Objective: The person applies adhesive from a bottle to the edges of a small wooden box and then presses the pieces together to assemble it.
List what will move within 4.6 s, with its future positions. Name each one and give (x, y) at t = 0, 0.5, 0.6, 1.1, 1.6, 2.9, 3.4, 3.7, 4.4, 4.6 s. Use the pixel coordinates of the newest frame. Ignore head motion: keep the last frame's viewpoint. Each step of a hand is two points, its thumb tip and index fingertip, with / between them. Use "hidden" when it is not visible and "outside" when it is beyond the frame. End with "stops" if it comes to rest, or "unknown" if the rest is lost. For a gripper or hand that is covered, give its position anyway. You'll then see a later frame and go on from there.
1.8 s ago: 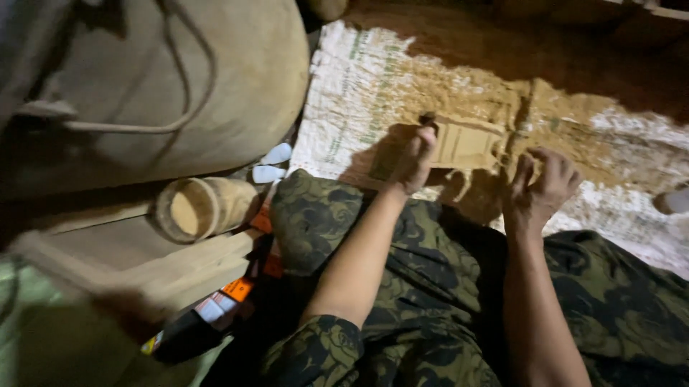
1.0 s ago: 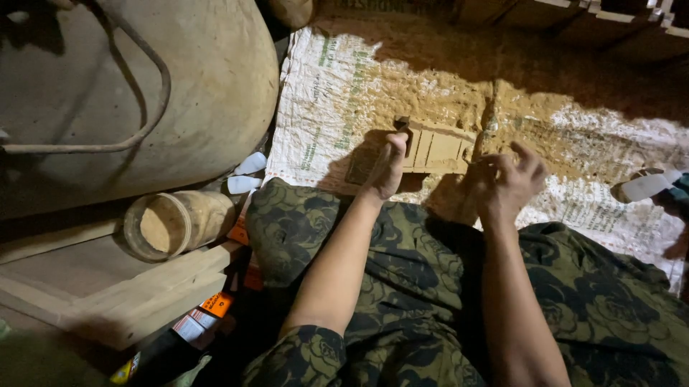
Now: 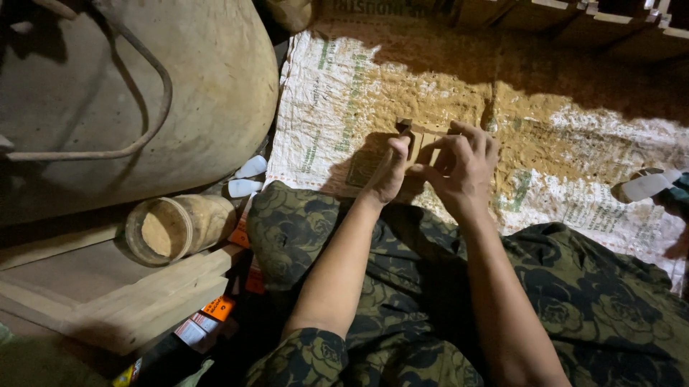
left hand: (392, 142)/(412, 130) (394, 138)/(416, 123) (399, 135)/(423, 118) (389, 142)/(409, 128) stops
right hand: (419, 163)/(439, 149) (414, 158)/(443, 142) (417, 158)/(438, 143) (483, 166)/(493, 158) (458, 166)/(480, 148) (480, 149)/(498, 142) (470, 158)/(491, 145) (456, 153)/(487, 139) (427, 149)/(453, 134) (457, 139)/(468, 139)

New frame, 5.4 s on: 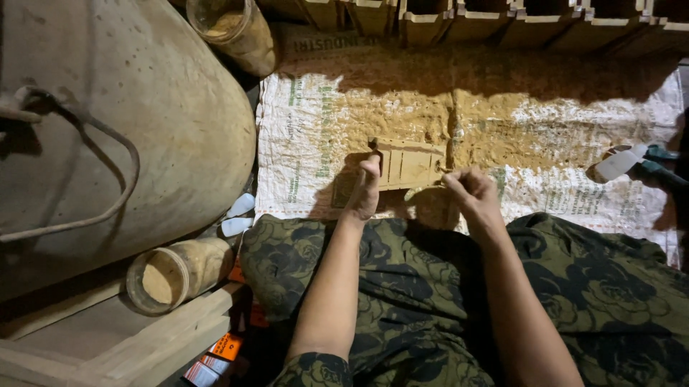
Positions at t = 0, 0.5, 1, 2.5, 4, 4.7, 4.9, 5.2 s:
left hand: (361, 165)/(383, 146) (363, 164)/(380, 148) (362, 164)/(381, 147) (366, 164)/(381, 149) (364, 163)/(379, 148) (364, 163)/(379, 148) (362, 160)/(378, 148) (373, 157)/(385, 167)
right hand: (445, 180)/(448, 181) (438, 179)/(449, 168) (458, 178)/(449, 171) (441, 179)/(450, 167) (432, 175)/(448, 163) (433, 175)/(454, 157) (427, 167)/(451, 155) (450, 155)/(468, 153)

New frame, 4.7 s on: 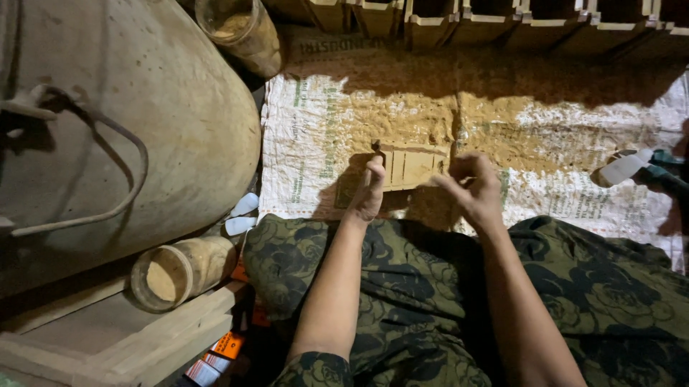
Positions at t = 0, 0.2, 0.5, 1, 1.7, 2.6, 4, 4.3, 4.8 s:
white plastic glue bottle: (623, 168) (623, 168) (623, 168) (633, 165) (499, 191) (411, 214) (399, 215) stops
left hand: (369, 164)/(385, 150) (368, 162)/(383, 150) (379, 159)/(390, 169) (364, 162)/(380, 142) (364, 155)/(404, 151) (356, 151)/(383, 173) (350, 150)/(373, 178) (351, 149)/(377, 174) (357, 154)/(376, 180)
right hand: (438, 178)/(459, 160) (433, 169)/(456, 158) (456, 158)/(473, 156) (624, 158)/(657, 169) (487, 195)/(500, 184) (418, 215)/(421, 204) (411, 215)/(409, 206) stops

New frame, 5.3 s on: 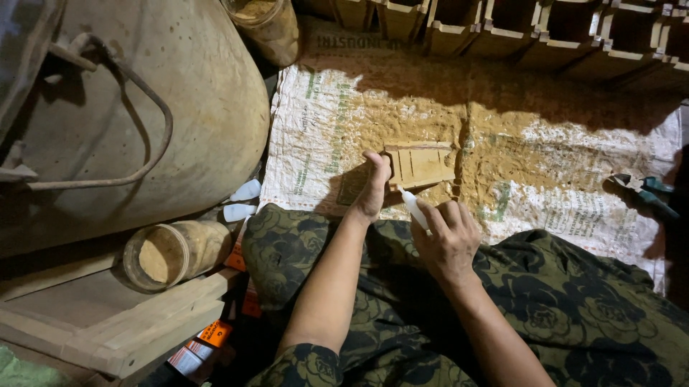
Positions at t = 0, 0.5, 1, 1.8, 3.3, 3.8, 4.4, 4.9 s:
white plastic glue bottle: (416, 210) (423, 209) (423, 210) (431, 208) (452, 204) (457, 202) (464, 201) (505, 198)
left hand: (369, 155)/(394, 166) (368, 158)/(390, 150) (367, 160)/(387, 150) (363, 152)/(390, 142) (367, 157)/(389, 145) (363, 160)/(387, 151) (362, 162)/(394, 166) (365, 159)/(386, 155)
right hand: (420, 214)/(421, 206) (425, 213)/(428, 207) (425, 213)/(429, 207) (431, 210)/(436, 205) (454, 206)/(457, 201) (458, 206)/(465, 201) (465, 203)/(470, 199) (497, 201)/(510, 199)

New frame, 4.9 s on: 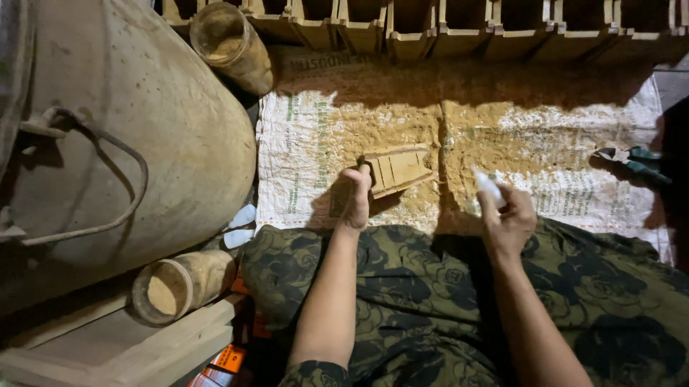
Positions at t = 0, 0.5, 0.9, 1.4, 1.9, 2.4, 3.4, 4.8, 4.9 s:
small wooden box: (398, 170) (362, 145) (368, 156) (390, 178) (381, 174) (387, 171) (376, 161) (386, 165) (386, 165)
white plastic glue bottle: (489, 189) (548, 186) (580, 177) (576, 175) (582, 166) stops
left hand: (348, 171)/(371, 163) (381, 192)/(367, 166) (377, 159)/(353, 173) (386, 207)/(381, 197) (383, 199)/(377, 197) (399, 189)/(375, 157) (398, 185)/(353, 134) (401, 189)/(366, 126) (400, 191)/(369, 126)
right hand: (481, 193)/(494, 189) (541, 190)/(555, 189) (578, 180)/(597, 170) (575, 190)/(600, 167) (580, 201)/(616, 183) (492, 189)/(498, 176) (430, 172)/(429, 147) (410, 147)/(413, 144) (412, 148)/(415, 144)

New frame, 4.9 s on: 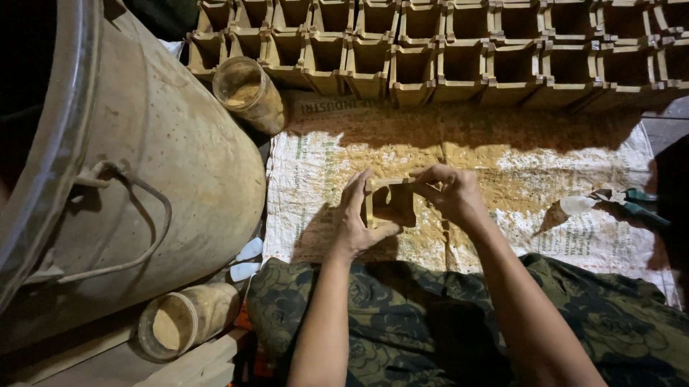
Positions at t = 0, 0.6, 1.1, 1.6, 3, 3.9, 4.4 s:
small wooden box: (389, 203) (398, 211) (399, 212) (400, 212) (408, 227) (412, 229) (383, 202)
left hand: (402, 229)/(372, 167) (409, 242)/(375, 176) (409, 243)/(378, 178) (409, 244)/(380, 178) (417, 241)/(403, 195) (418, 248)/(405, 199) (409, 224)/(366, 180)
right hand: (412, 188)/(415, 185) (433, 195)/(433, 184) (425, 196)/(429, 186) (430, 187)/(435, 177) (414, 204)/(417, 205) (426, 219)/(407, 207) (460, 225)/(460, 214)

